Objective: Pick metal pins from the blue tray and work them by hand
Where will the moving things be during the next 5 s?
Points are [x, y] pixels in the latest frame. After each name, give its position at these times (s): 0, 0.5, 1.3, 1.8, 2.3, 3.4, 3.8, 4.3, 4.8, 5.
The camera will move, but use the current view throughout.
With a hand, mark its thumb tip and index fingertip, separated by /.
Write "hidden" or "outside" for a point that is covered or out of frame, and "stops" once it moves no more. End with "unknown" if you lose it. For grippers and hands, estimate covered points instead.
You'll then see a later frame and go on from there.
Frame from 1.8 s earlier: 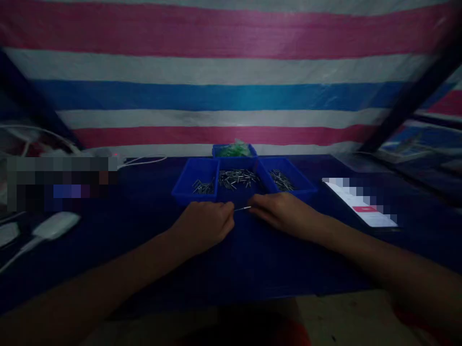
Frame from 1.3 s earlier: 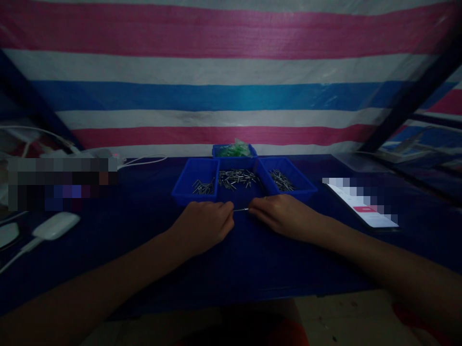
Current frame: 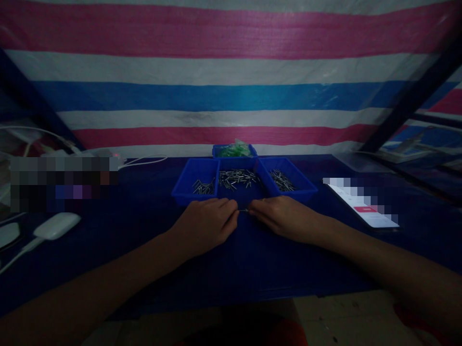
left hand: [236, 215]/[232, 217] [242, 223]/[241, 219] [236, 220]/[232, 219] [235, 215]/[232, 215] [241, 220]/[239, 218] [242, 215]/[243, 211] [241, 220]/[239, 217] [240, 223]/[235, 221] [235, 215]/[231, 217] [235, 214]/[231, 215]
right hand: [252, 215]/[255, 221] [250, 222]/[255, 229] [250, 218]/[254, 223] [253, 210]/[250, 211] [253, 218]/[252, 220] [251, 212]/[248, 215] [251, 219]/[248, 218] [249, 223]/[250, 223] [253, 210]/[253, 212] [255, 211]/[253, 212]

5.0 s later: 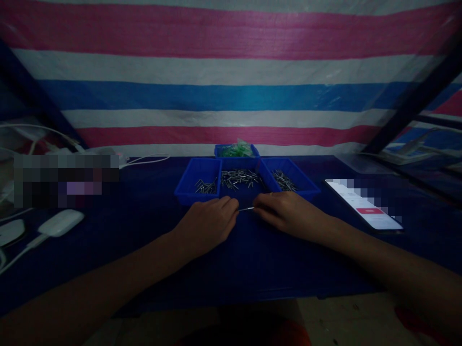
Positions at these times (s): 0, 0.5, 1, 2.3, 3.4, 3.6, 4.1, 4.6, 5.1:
left hand: [237, 214]/[233, 215] [237, 210]/[232, 212] [235, 210]/[229, 213] [233, 220]/[229, 221] [234, 221]/[230, 221] [235, 221]/[230, 222] [235, 222]/[230, 221] [236, 222]/[231, 222] [241, 223]/[235, 223]
right hand: [257, 211]/[255, 212] [256, 210]/[257, 212] [255, 212]/[255, 214] [247, 210]/[244, 191] [255, 212]/[250, 194] [253, 212]/[250, 201] [264, 209]/[256, 210] [264, 221]/[253, 220] [260, 223]/[250, 223]

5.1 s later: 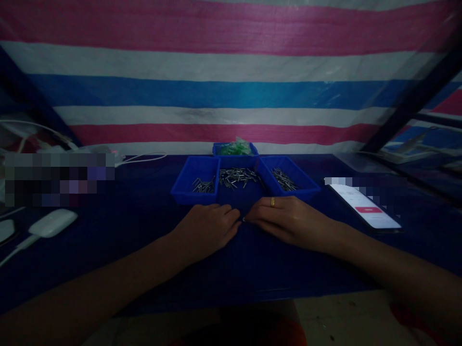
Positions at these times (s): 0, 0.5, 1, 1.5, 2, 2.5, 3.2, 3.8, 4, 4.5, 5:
thin metal pin: [244, 219] [241, 217] [243, 218] [245, 219] [244, 211] [246, 215] [244, 210] [247, 213] [246, 212] stops
left hand: [239, 223]/[234, 223] [239, 222]/[233, 223] [246, 226]/[247, 221] [242, 224]/[235, 223] [235, 218]/[230, 221] [236, 221]/[232, 222] [233, 216]/[230, 218] [235, 219]/[230, 220] [239, 217]/[234, 218] [236, 215]/[234, 216] [233, 215]/[230, 216]
right hand: [259, 223]/[248, 223] [258, 219]/[250, 218] [253, 220]/[253, 222] [253, 227]/[251, 222] [255, 212]/[257, 214] [258, 218]/[259, 217] [255, 212]/[258, 215] [258, 215]/[259, 215] [255, 216]/[258, 218] [257, 215]/[260, 214] [255, 212]/[256, 212]

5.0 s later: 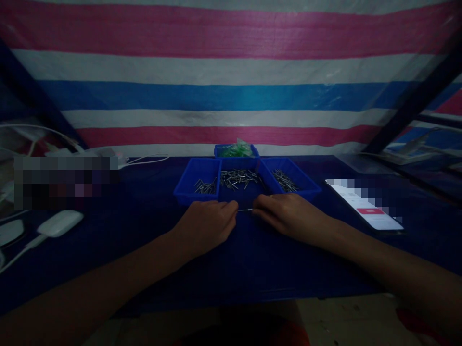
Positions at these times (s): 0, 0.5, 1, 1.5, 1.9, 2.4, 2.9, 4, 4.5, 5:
left hand: [234, 215]/[232, 217] [235, 216]/[231, 219] [235, 221]/[233, 220] [236, 215]/[231, 218] [234, 214]/[229, 216] [235, 212]/[229, 216] [238, 215]/[234, 218] [240, 225]/[235, 224] stops
right hand: [256, 213]/[257, 213] [256, 213]/[260, 215] [260, 217]/[261, 217] [256, 213]/[260, 216] [255, 212]/[261, 216] [255, 213]/[260, 218] [255, 219]/[255, 216] [256, 226]/[248, 192] [254, 220]/[256, 194] [242, 213]/[240, 193]

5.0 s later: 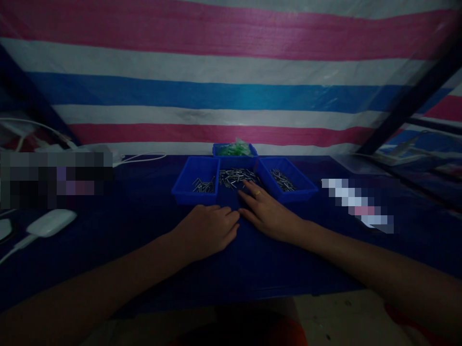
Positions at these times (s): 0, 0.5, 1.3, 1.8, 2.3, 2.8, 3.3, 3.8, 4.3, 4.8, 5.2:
thin metal pin: hidden hidden hidden [244, 218] [243, 213] [243, 213] [247, 229] [243, 221] [247, 217] [244, 213] [242, 212]
left hand: [236, 225]/[231, 225] [237, 227]/[234, 223] [236, 225]/[232, 224] [238, 226]/[231, 222] [236, 220]/[231, 220] [239, 217]/[236, 215] [240, 227]/[239, 227] [238, 225]/[233, 225] [238, 223]/[233, 224] [234, 218]/[231, 220] [234, 217]/[229, 220]
right hand: [240, 212]/[238, 192] [236, 210]/[237, 188] [249, 216]/[240, 197] [253, 219]/[243, 216] [251, 217]/[252, 218] [249, 217]/[249, 219] [249, 225]/[248, 222] [249, 227]/[249, 225] [256, 219]/[255, 219] [253, 216]/[254, 216] [252, 215]/[253, 216]

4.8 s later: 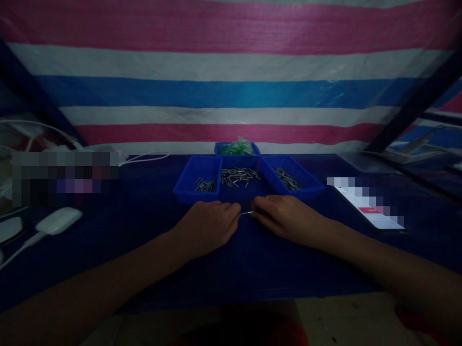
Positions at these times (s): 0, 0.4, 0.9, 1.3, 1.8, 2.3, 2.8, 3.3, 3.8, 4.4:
thin metal pin: [246, 212] [244, 212] [247, 216] [245, 213] [243, 215] [248, 217] [248, 227] [246, 220] stops
left hand: [236, 218]/[232, 219] [236, 217]/[231, 219] [235, 221]/[233, 221] [237, 221]/[232, 222] [236, 220]/[232, 222] [242, 222]/[245, 217] [243, 230]/[246, 227] [239, 223]/[235, 223] [237, 225]/[232, 225] [235, 223]/[231, 224]
right hand: [255, 215]/[257, 216] [254, 214]/[255, 216] [258, 218]/[259, 218] [253, 216]/[257, 217] [249, 216]/[251, 219] [255, 221]/[256, 225] [251, 227]/[255, 229] [254, 227]/[256, 228] [255, 222]/[260, 226] [257, 224]/[259, 225]

